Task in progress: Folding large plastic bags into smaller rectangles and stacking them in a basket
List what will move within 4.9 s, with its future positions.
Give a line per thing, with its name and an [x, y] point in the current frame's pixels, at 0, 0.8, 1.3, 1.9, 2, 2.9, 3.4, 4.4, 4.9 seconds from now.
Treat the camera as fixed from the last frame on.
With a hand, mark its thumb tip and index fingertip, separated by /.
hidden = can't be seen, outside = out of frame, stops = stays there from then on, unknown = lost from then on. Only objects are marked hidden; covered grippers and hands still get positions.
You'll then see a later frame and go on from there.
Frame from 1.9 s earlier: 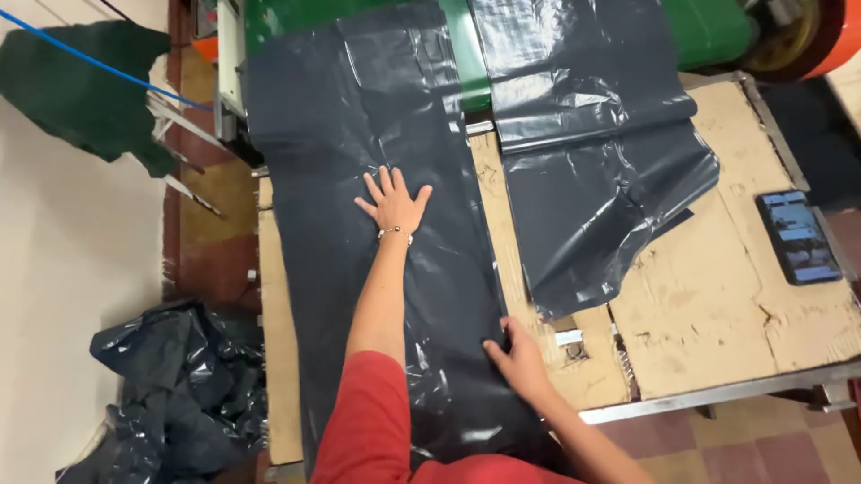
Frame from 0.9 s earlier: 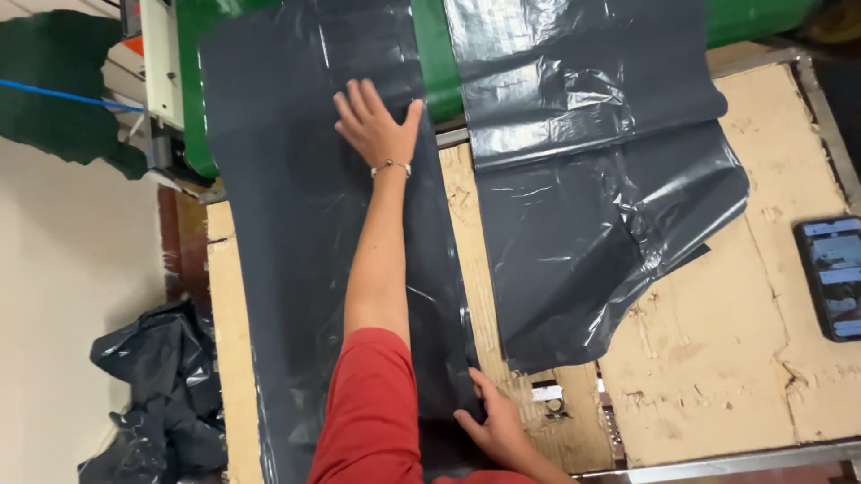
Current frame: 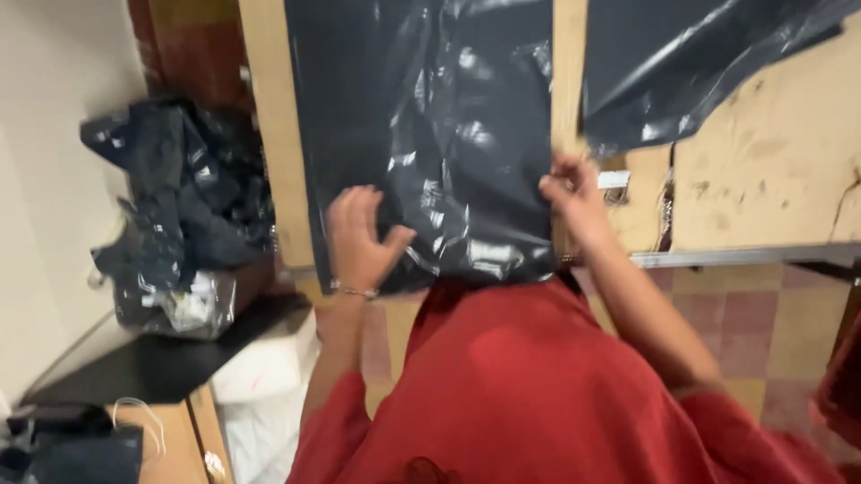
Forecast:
black plastic bag: [424, 108] [413, 205] [424, 171] [412, 191] [407, 196] [377, 180] [415, 69] [418, 117] [408, 62]
left hand: [407, 232]/[377, 196] [423, 191]/[398, 167] [339, 219]/[306, 215] [414, 313]/[389, 260] [385, 289]/[364, 250] [33, 74]/[114, 46] [295, 78]/[289, 87] [352, 216]/[332, 212] [421, 141]/[399, 96]
right hand: [540, 182]/[554, 168] [528, 174]/[534, 175] [529, 183]/[551, 177] [500, 210]/[519, 173] [502, 185]/[532, 129] [606, 61]/[607, 64] outside [558, 160]/[563, 167] [459, 136]/[458, 90]

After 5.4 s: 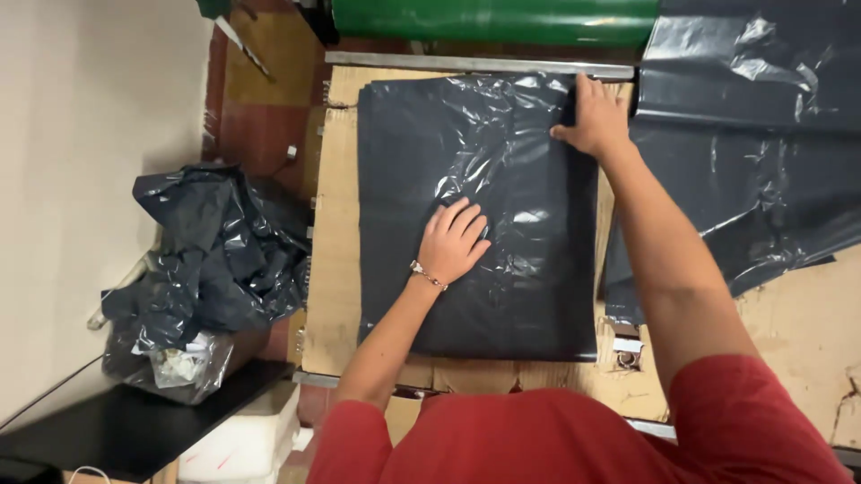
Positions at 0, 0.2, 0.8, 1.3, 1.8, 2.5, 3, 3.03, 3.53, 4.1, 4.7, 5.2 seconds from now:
black plastic bag: [478, 215] [475, 216] [473, 292] [483, 312] [520, 315] [446, 319] stops
black plastic bag: [753, 134] [753, 134] [753, 134] [753, 134] [753, 134] [675, 156] [726, 256] [725, 267] [730, 312] [648, 224] [662, 233] [661, 296]
left hand: [488, 240]/[484, 220] [459, 213]/[476, 207] [379, 279]/[355, 251] [437, 414]/[425, 411] [454, 286]/[447, 270] [661, 318]/[683, 265] [707, 459]/[749, 458] outside [777, 400]/[851, 373] [596, 172]/[579, 173] [742, 267]/[742, 244] [573, 233]/[604, 238]
right hand: [551, 133]/[583, 72] [552, 133]/[556, 112] [565, 342]/[554, 321] [447, 397]/[438, 370] [546, 369]/[531, 360] outside outside outside outside [842, 202]/[855, 204] [854, 159]/outside [834, 371]/[847, 368]

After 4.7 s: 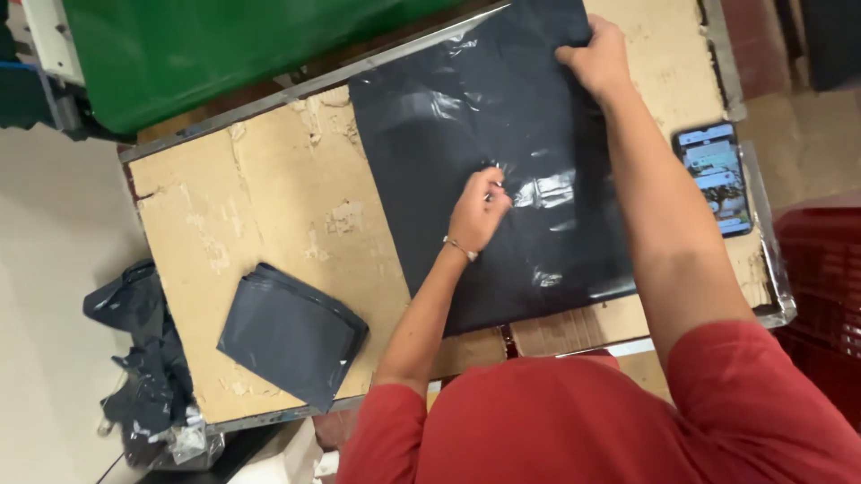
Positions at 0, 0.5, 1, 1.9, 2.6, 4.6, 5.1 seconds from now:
black plastic bag: [498, 175] [517, 253] [524, 260] [597, 258] [288, 371] outside hidden
left hand: [500, 196]/[498, 174] [368, 217]/[403, 210] [467, 332]/[463, 325] [558, 227]/[537, 202] [222, 374]/[202, 372] [524, 475]/[519, 465] [359, 402]/[358, 399]
right hand: [560, 59]/[571, 38] [624, 257]/[627, 251] [549, 322]/[534, 285] [621, 310]/[612, 308] [396, 354]/[399, 319] unknown

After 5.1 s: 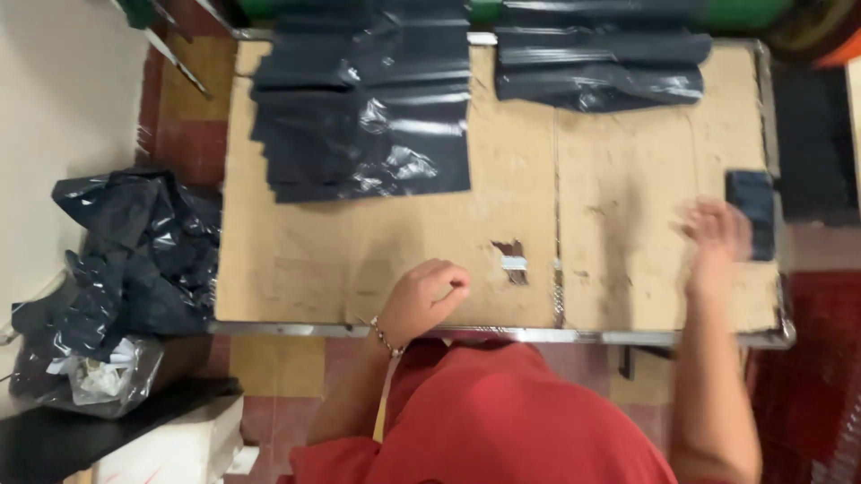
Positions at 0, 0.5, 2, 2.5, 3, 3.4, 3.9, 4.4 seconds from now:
black plastic bag: [363, 101] [355, 81] [377, 167] [375, 204] [381, 212] [380, 234] [393, 99] [391, 93]
left hand: [470, 288]/[467, 286] [324, 274]/[326, 271] [269, 225]/[263, 225] [292, 246]/[278, 249] [256, 291]/[243, 274] [179, 299]/[205, 263] [282, 56]/[281, 65] [408, 115]/[404, 86]
right hand: [671, 208]/[680, 198] [447, 86]/[456, 96] [481, 194]/[485, 191] [457, 216]/[475, 199] [476, 280]/[464, 263] [534, 254]/[530, 245] [487, 54]/[490, 58] [468, 26]/outside

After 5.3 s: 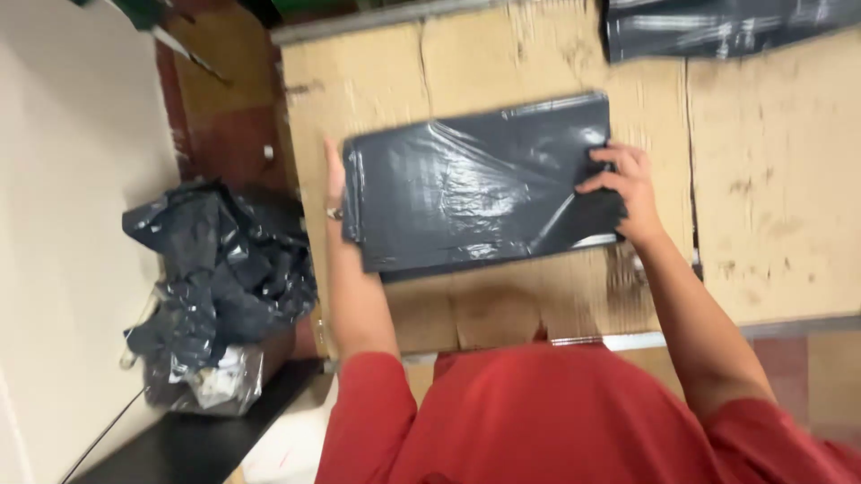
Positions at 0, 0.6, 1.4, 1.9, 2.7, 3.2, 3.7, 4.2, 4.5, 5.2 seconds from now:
black plastic bag: [482, 181] [492, 198] [543, 238] [458, 261] stops
black plastic bag: [727, 27] [727, 27] [727, 27] outside [739, 118] [749, 257] [841, 292] [674, 139] [678, 140] [705, 195]
left hand: [364, 158]/[377, 160] [423, 288]/[419, 284] [461, 217]/[447, 214] [569, 103]/[543, 98] [598, 166]/[589, 170] [634, 344]/[661, 335] [781, 408]/[771, 390] [599, 70]/[580, 71] [605, 74]/[594, 61] [542, 133]/[586, 129]
right hand: [580, 195]/[577, 192] [480, 291]/[464, 258] [600, 269]/[583, 261] outside outside outside unknown

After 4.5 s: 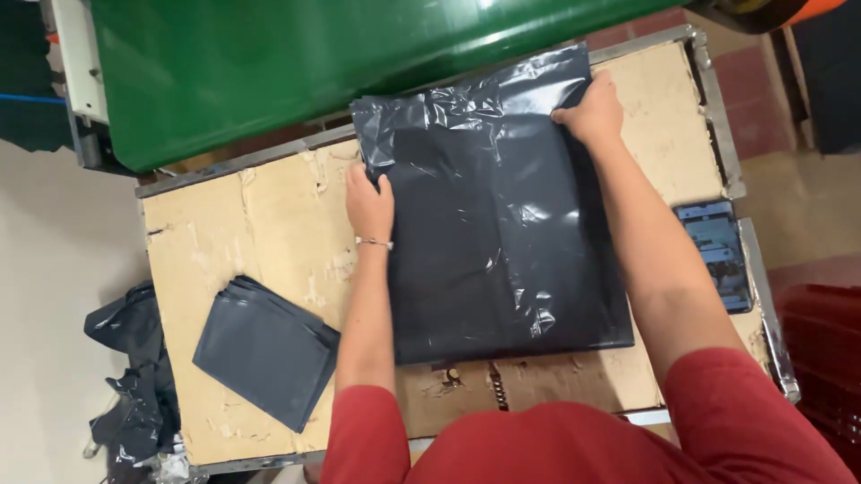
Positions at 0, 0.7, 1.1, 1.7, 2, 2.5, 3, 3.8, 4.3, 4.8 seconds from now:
black plastic bag: [266, 352] [266, 352] [266, 352] [266, 352] [266, 352] [266, 352] [266, 352] [280, 389] [292, 421] outside
black plastic bag: [495, 215] [498, 273] [500, 287] [513, 316] [554, 312] [569, 304] [588, 341] [273, 344] [299, 408] outside
left hand: [383, 178]/[368, 169] [350, 227]/[395, 218] [395, 267]/[380, 254] [503, 427]/[489, 416] [494, 276]/[506, 309] [516, 276]/[499, 275] [428, 434]/[409, 403] [244, 308]/[212, 295] [265, 408]/[252, 398] outside
right hand: [551, 114]/[592, 84] [613, 289]/[612, 295] [623, 344]/[608, 330] [493, 406]/[482, 383] [576, 393]/[568, 389] [618, 347]/[590, 354] [581, 320]/[589, 307] [301, 425]/[284, 406] [322, 419]/[336, 359] outside

